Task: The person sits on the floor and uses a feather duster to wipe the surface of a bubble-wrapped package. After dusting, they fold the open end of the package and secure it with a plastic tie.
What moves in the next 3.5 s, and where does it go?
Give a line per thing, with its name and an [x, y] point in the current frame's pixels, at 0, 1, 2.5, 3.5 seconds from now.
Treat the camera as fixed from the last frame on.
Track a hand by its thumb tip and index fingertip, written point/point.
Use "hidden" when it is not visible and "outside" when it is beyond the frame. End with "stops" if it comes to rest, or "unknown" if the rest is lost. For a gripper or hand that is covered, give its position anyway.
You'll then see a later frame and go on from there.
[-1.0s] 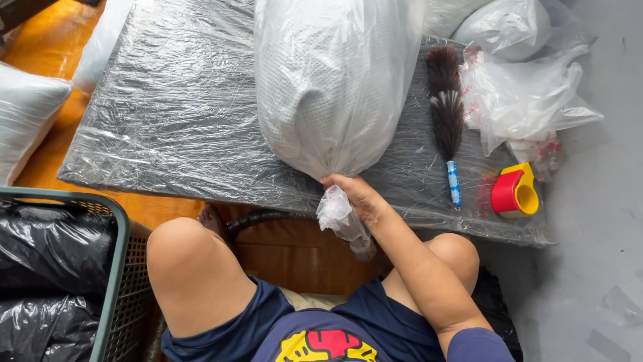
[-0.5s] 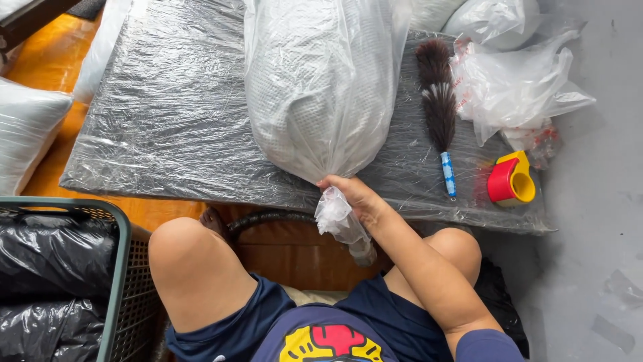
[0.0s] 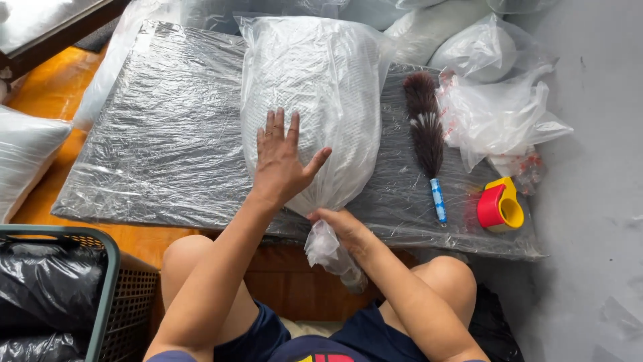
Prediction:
white pillow in clear plastic bag: [313, 109] [311, 110] [313, 123] [313, 124]
left hand: [333, 152]/[296, 116] [329, 139]/[306, 110] [326, 143]/[309, 113] [330, 143]/[311, 118]
right hand: [312, 218]/[318, 207] [310, 224]/[311, 219] stops

